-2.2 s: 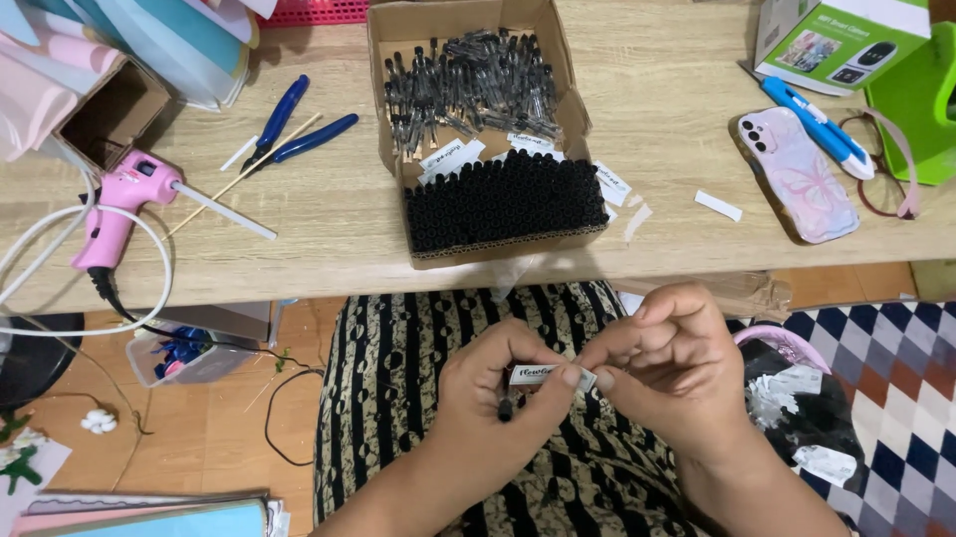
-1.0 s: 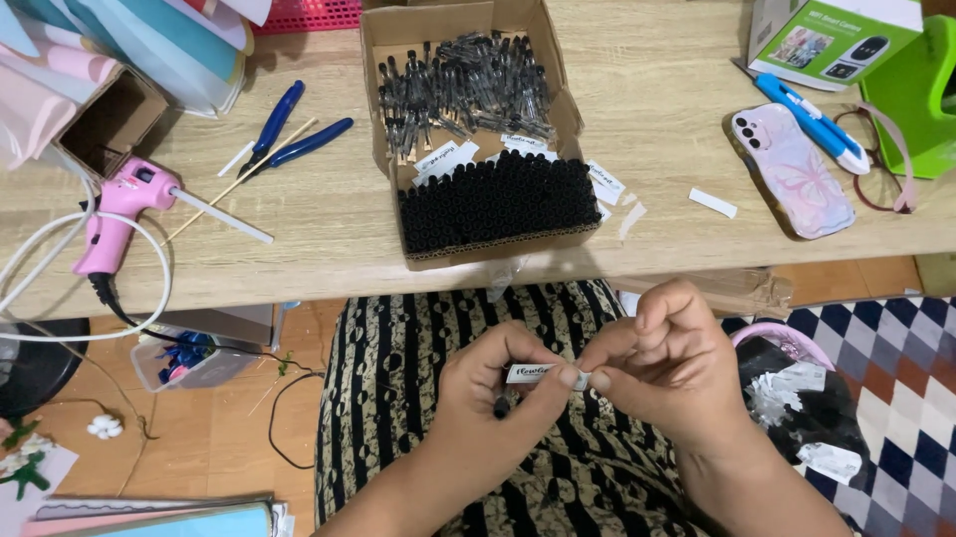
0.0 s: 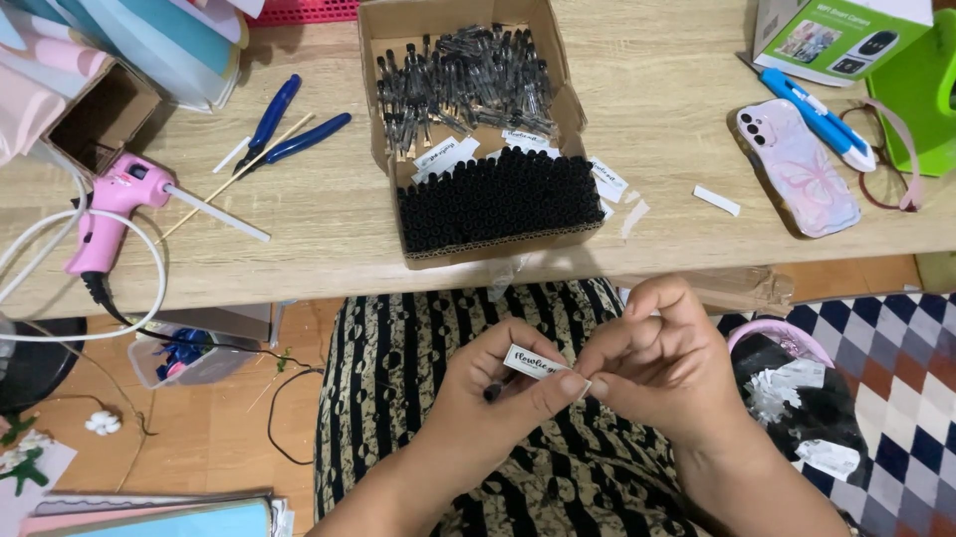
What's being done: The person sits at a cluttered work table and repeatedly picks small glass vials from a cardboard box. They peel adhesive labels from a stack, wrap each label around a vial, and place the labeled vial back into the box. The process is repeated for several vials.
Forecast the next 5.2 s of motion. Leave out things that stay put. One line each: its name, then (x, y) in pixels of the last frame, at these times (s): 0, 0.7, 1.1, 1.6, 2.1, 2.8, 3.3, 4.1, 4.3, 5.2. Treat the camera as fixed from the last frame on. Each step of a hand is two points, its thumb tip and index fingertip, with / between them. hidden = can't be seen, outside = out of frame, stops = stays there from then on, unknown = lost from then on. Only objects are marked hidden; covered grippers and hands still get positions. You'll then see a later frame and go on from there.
right hand: (587, 384)/(629, 320) (593, 388)/(633, 328) (592, 385)/(627, 328) (591, 385)/(622, 327) (587, 389)/(611, 325) (592, 392)/(623, 333) (591, 388)/(628, 329) (588, 390)/(625, 327) (590, 394)/(626, 326) (586, 386)/(642, 353)

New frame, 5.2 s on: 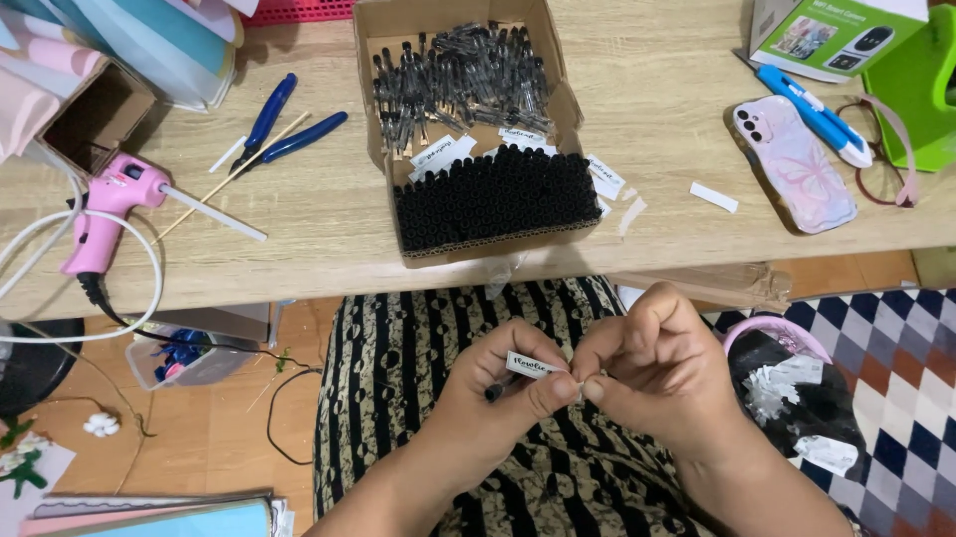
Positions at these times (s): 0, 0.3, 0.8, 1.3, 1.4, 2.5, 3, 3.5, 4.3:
small glass vial with black cap: (496, 391) (494, 387) (494, 390) (498, 394) (499, 395) (518, 408) (527, 414) (492, 387) (521, 416)
clear adhesive label with black script: (544, 370) (541, 368) (538, 368) (543, 373) (544, 375) (564, 318) (573, 329) (570, 345) (574, 354)
left hand: (575, 379)/(561, 378) (571, 374)/(558, 377) (570, 374)/(558, 371) (575, 380)/(559, 380) (577, 385)/(561, 384) (574, 368)/(571, 340) (570, 364)/(567, 350) (566, 361)/(561, 329) (580, 369)/(580, 352)
right hand: (584, 384)/(640, 350) (585, 385)/(631, 335) (582, 384)/(629, 330) (582, 387)/(638, 348) (586, 390)/(641, 354) (593, 364)/(664, 347) (588, 370)/(659, 364) (607, 356)/(658, 330) (581, 362)/(588, 347)

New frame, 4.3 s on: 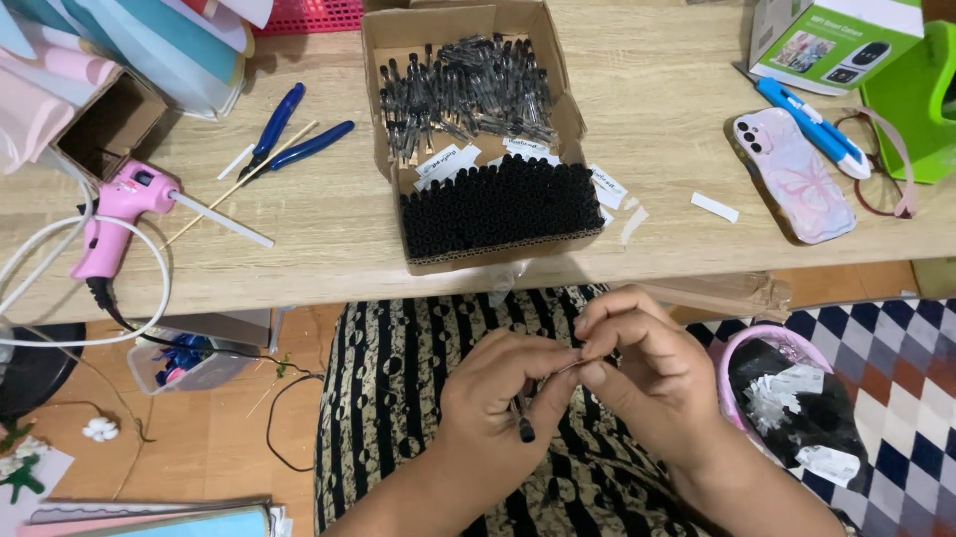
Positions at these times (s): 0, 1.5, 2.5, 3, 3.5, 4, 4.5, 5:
clear adhesive label with black script: (577, 361) (582, 397) (575, 395) (578, 399) stops
left hand: (582, 376)/(582, 359) (581, 395)/(581, 411) (576, 388)/(576, 404) (577, 390)/(577, 408) (579, 392)/(572, 410) (577, 388)/(573, 407) (578, 392)/(572, 413) (579, 393)/(568, 417)
right hand: (583, 369)/(590, 354) (587, 406)/(590, 390) (580, 406)/(585, 384) (582, 406)/(587, 390) (582, 406)/(587, 390) (579, 404)/(583, 385) (580, 409)/(583, 390) (580, 411)/(583, 395)

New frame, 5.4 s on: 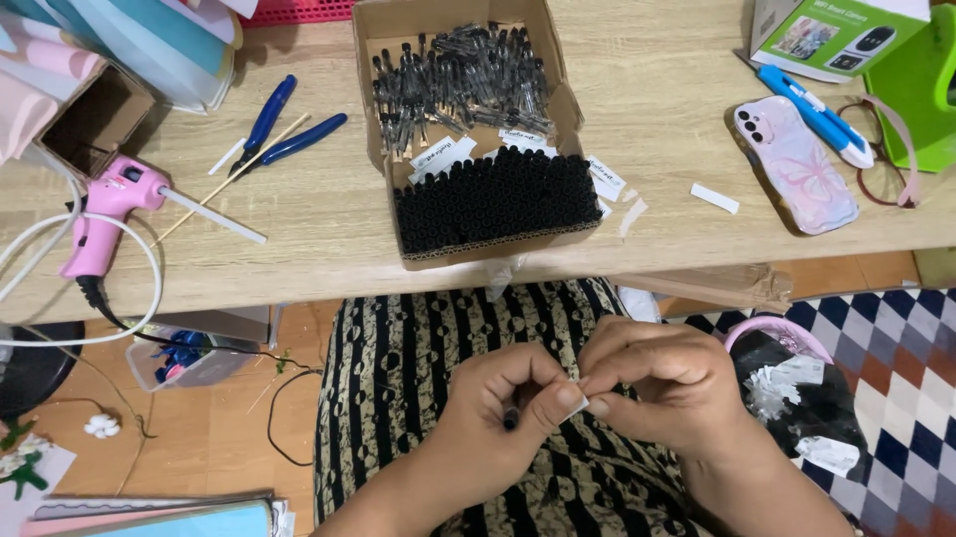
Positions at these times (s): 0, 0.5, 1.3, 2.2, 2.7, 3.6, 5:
small glass vial with black cap: (511, 416) (515, 417) (519, 424) (516, 417) (511, 406) (490, 399) (512, 416)
clear adhesive label with black script: (577, 400) (576, 390) (578, 391) (582, 400) (588, 360) (608, 345) (579, 376)
white label backing strip: hidden hidden hidden hidden (588, 360) (608, 345) (580, 376)
left hand: (579, 389)/(566, 413) (576, 385)/(564, 407) (576, 389)/(563, 410) (581, 392)/(571, 413) (586, 386)/(581, 358) (541, 364)/(566, 330) (571, 379)/(572, 376)
right hand: (579, 404)/(582, 389) (577, 406)/(584, 387) (577, 410)/(584, 392) (583, 405)/(587, 392) (617, 344)/(620, 344) (636, 337)/(634, 340) (593, 388)/(587, 371)

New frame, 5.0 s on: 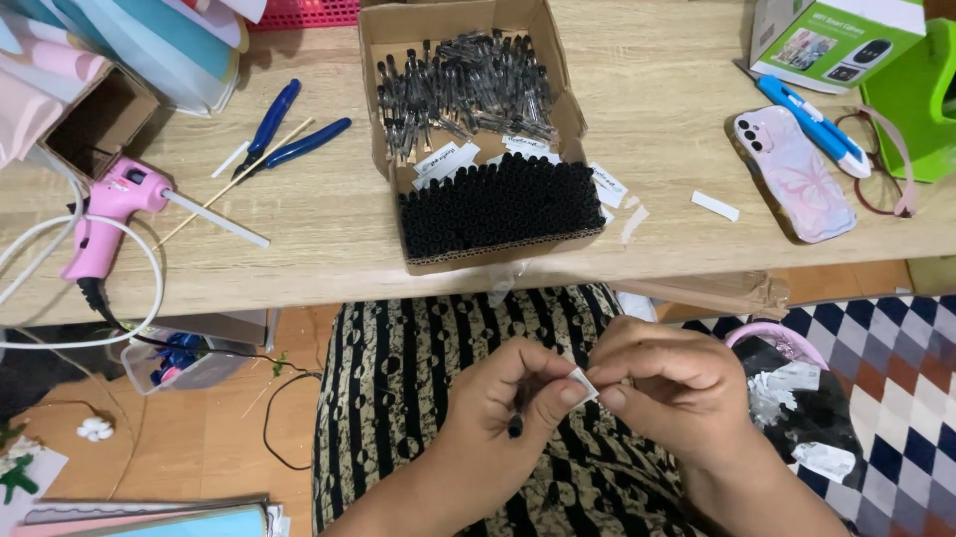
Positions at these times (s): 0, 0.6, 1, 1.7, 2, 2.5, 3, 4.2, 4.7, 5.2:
small glass vial with black cap: (515, 422) (520, 428) (512, 418) (507, 415) (509, 417) (518, 417) (546, 434) (457, 363) (485, 349) (485, 351)
clear adhesive label with black script: (583, 383) (586, 388) (583, 387) (583, 394) (584, 394) (591, 384) (588, 361) (544, 335) (567, 334) (569, 336)
white label backing strip: (584, 383) (589, 388) (585, 388) (584, 396) (585, 395) (595, 383) (596, 358) (764, 196) (720, 180) (720, 180)
left hand: (575, 386)/(575, 383) (580, 391)/(575, 393) (579, 386)/(572, 395) (582, 392)/(576, 401) (583, 392)/(574, 401) (592, 393)/(590, 386) (591, 382)/(588, 359) (504, 310)/(524, 320) (535, 311)/(552, 322) (533, 313)/(548, 323)
right hand: (596, 395)/(591, 378) (589, 402)/(590, 389) (586, 399)/(589, 387) (588, 407)/(586, 394) (585, 405)/(584, 396) (592, 397)/(597, 395) (595, 369)/(604, 368) (785, 216)/(786, 220) (770, 218)/(797, 180) (589, 334)/(621, 366)

